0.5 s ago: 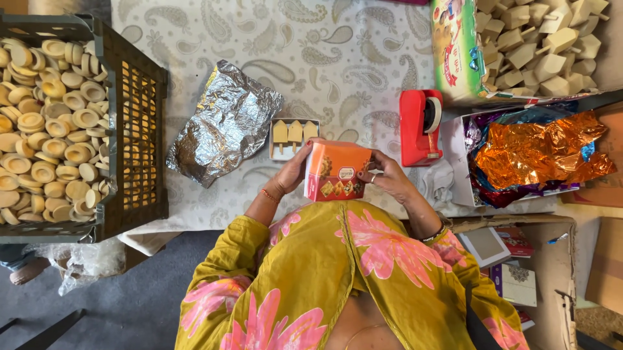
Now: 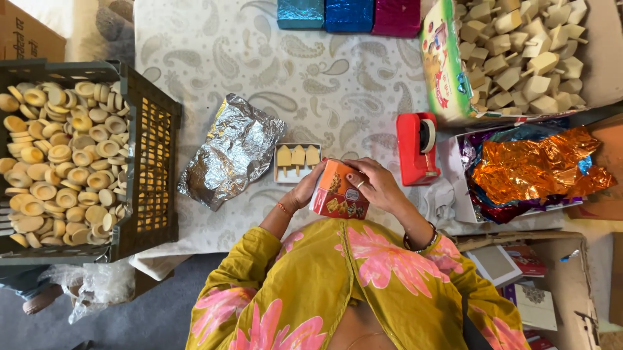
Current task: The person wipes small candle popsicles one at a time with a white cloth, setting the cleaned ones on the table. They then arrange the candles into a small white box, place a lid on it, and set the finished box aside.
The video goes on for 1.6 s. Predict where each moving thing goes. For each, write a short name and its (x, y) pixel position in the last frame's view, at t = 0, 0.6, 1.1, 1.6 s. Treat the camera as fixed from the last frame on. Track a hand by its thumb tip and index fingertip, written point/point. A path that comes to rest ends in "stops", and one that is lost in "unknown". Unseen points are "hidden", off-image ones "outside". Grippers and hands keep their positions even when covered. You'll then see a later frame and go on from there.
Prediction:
orange printed box lid: (342, 191) (339, 199) (363, 157) (353, 125)
empty white box base: hidden (322, 176) (288, 158) (238, 170)
left hand: (324, 162)/(340, 165) (319, 172)/(323, 163) (261, 159)/(262, 150) (211, 177)/(214, 170)
right hand: (348, 176)/(347, 161) (348, 197)/(343, 175) (368, 173)/(365, 168) (321, 170)/(325, 158)

